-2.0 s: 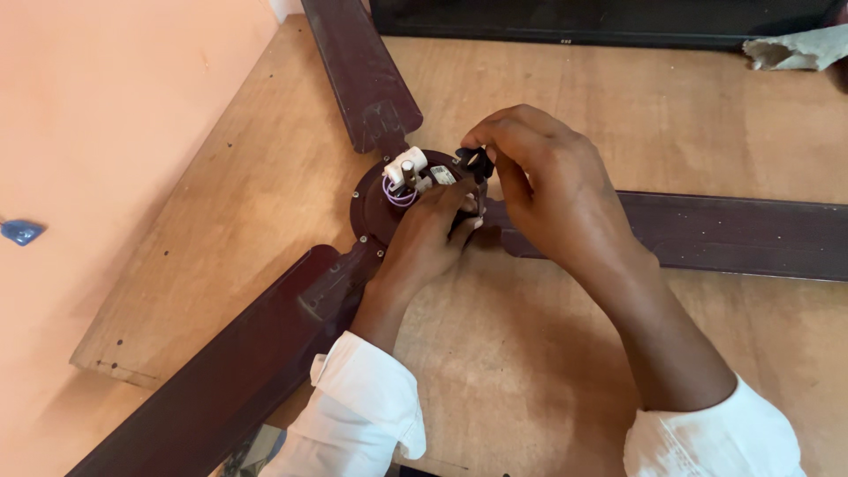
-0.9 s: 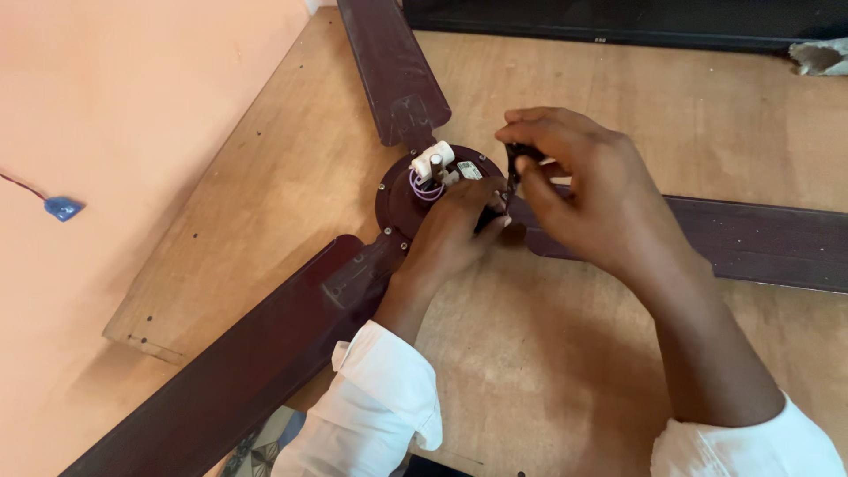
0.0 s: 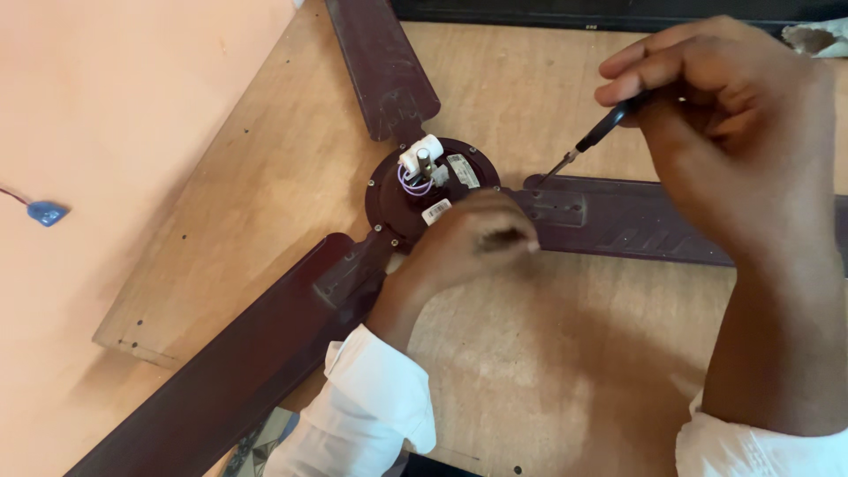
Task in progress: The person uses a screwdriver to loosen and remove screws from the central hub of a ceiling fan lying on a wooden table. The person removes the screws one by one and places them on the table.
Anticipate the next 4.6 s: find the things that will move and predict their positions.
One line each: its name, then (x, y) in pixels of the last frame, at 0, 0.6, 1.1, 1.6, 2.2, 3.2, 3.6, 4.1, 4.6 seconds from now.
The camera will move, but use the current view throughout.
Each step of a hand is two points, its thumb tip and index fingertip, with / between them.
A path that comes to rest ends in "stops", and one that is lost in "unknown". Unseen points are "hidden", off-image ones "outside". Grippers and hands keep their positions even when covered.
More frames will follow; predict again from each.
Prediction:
black-handled scissors: (592, 136) (573, 150) (564, 151) (547, 139) (535, 150) (504, 145) (517, 142) (513, 137) (511, 139)
left hand: (531, 248)/(532, 238) (587, 421)/(594, 416) (564, 441)/(579, 428) (595, 415)/(616, 373) (483, 181)/(479, 165) (496, 180)/(498, 155) (501, 189)/(510, 155) (499, 187)/(509, 154) (494, 189)/(506, 157)
right hand: (647, 89)/(626, 99) (622, 108)/(588, 115) (609, 113)/(575, 115) (592, 105)/(572, 93) (578, 114)/(561, 84) (515, 140)/(516, 113) (517, 141)/(509, 116) (508, 137)/(505, 99) (508, 140)/(505, 100)

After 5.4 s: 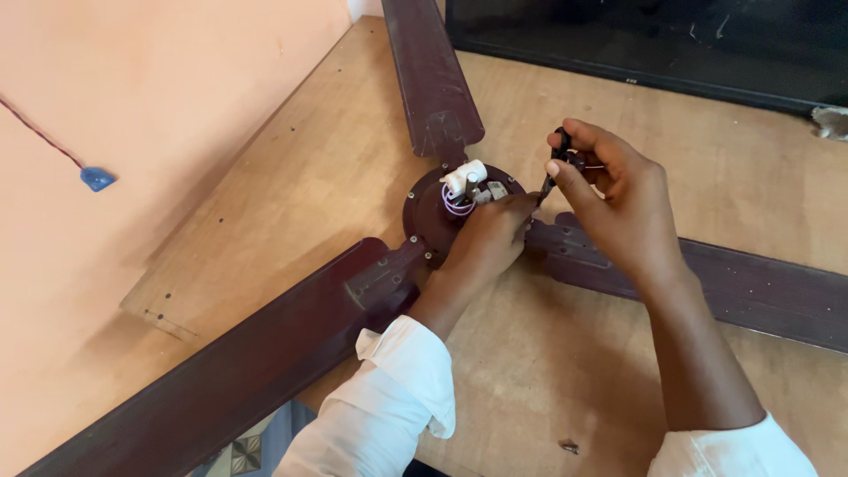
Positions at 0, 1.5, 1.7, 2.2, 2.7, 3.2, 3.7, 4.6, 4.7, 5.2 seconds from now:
black-handled scissors: (555, 168) (547, 180) (544, 187) (551, 178) (566, 182) (567, 179) (569, 185) (566, 183) stops
right hand: (556, 165)/(567, 123) (577, 161)/(574, 144) (571, 163)/(568, 154) (580, 154)/(577, 141) (593, 145)/(584, 143) (585, 154)/(603, 116) (588, 153)/(591, 120) (613, 170)/(569, 140) (612, 169)/(565, 141) (623, 157)/(579, 141)

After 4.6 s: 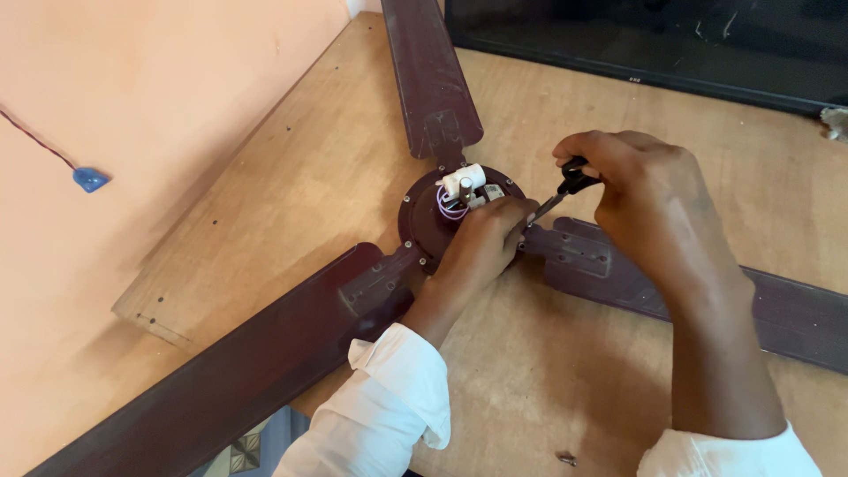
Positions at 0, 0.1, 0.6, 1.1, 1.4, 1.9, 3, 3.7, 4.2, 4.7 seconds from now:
black-handled scissors: (564, 188) (563, 186) (564, 182) (556, 183) (555, 182) (549, 174) (559, 193) (560, 176) (541, 174) (552, 180)
right hand: (613, 174)/(568, 143) (612, 174)/(564, 145) (623, 161)/(578, 145) (554, 171)/(564, 150) (546, 162)/(572, 147) (569, 149)/(581, 137) (570, 164)/(582, 131) (591, 157)/(567, 142) (575, 156)/(575, 134) (587, 146)/(572, 145)

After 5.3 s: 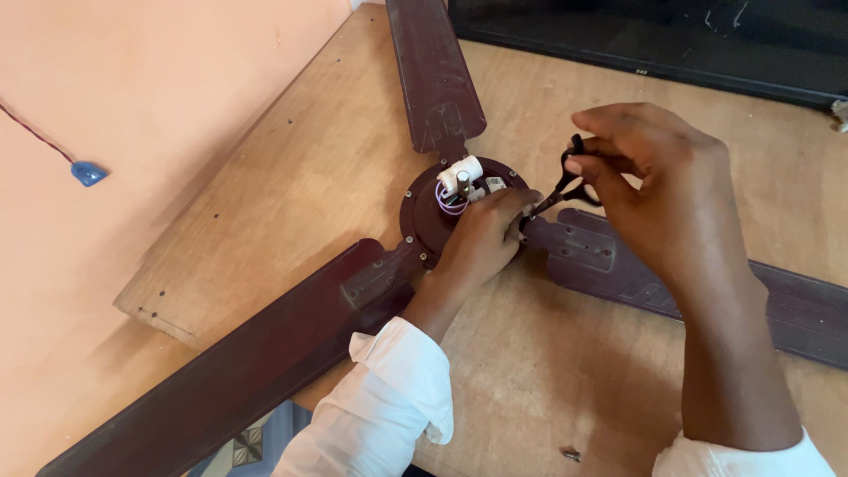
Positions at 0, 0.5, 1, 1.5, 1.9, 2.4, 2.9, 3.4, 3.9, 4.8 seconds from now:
black-handled scissors: (568, 186) (567, 173) (560, 166) (559, 171) (563, 185) (570, 181) (545, 168) (555, 171) (568, 182) (563, 167)
right hand: (576, 153)/(581, 116) (591, 149)/(585, 131) (586, 144)/(593, 119) (599, 135)/(595, 132) (578, 143)/(588, 132) (604, 154)/(587, 136) (558, 148)/(565, 127) (603, 140)/(590, 122) (580, 132)/(589, 123) (581, 153)/(589, 140)

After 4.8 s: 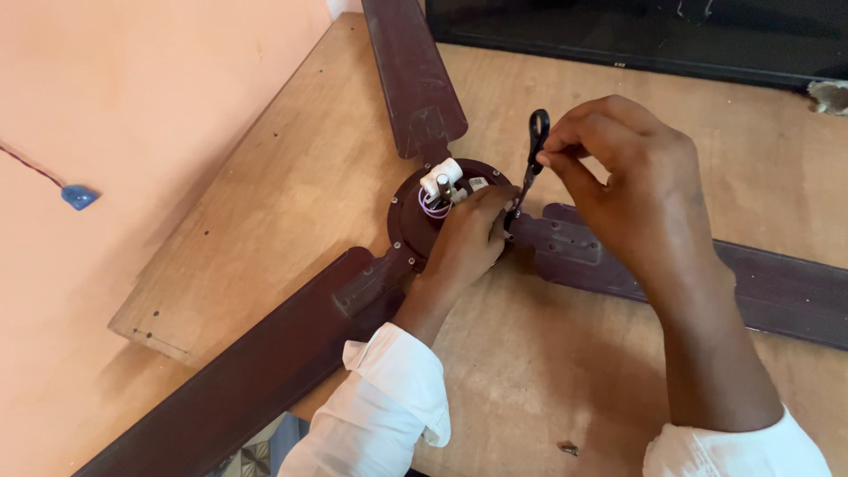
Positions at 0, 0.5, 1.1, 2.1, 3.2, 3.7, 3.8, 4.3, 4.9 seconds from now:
black-handled scissors: (533, 164) (525, 175) (549, 182) (530, 173) (541, 189) (536, 182) (534, 180) (528, 183) (527, 179)
right hand: (549, 150)/(555, 137) (560, 145)/(549, 134) (571, 150)/(561, 134) (575, 143)/(554, 131) (561, 171)/(552, 137) (563, 159)/(536, 132) (557, 158)/(535, 138) (527, 163)/(531, 141) (567, 160)/(541, 146)

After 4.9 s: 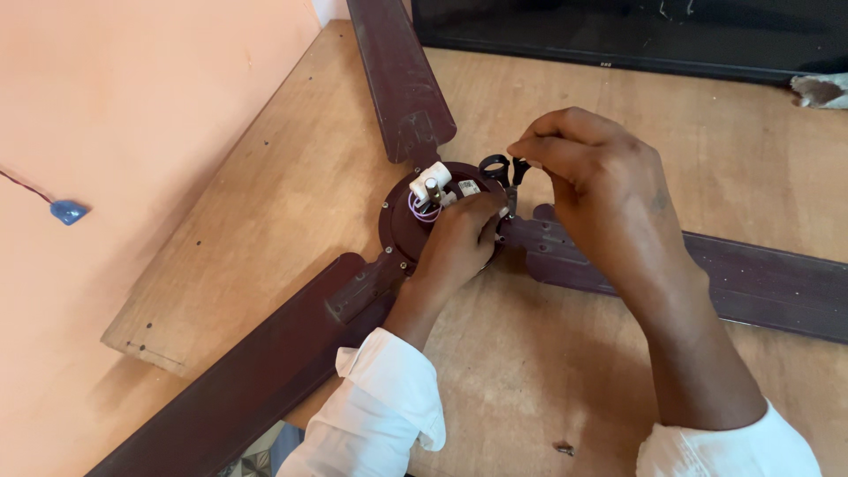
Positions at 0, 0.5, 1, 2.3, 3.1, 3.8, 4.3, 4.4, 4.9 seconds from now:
black-handled scissors: (510, 179) (514, 195) (562, 171) (617, 162) (630, 179) (724, 186) (716, 205) (698, 212) (652, 216)
maroon fan blade: (731, 280) (731, 280) (731, 280) (731, 280) outside outside outside outside outside
small metal screw: (506, 215) hidden hidden (554, 434) (574, 439) stops
left hand: (493, 219)/(507, 199) (502, 222)/(507, 206) (508, 220)/(509, 196) (554, 438)/(564, 432) (529, 301)/(543, 215) (622, 311)/(654, 234) (732, 320)/(756, 272) (729, 317)/(749, 275) (630, 351)/(645, 321)
right hand: (549, 159)/(523, 145) (556, 163)/(536, 154) (676, 88)/(655, 105) (757, 101)/(728, 105) (710, 110)/(713, 101) (795, 123)/(796, 106) (766, 124)/(773, 113) (755, 139)/(760, 115) (788, 135)/(762, 131)

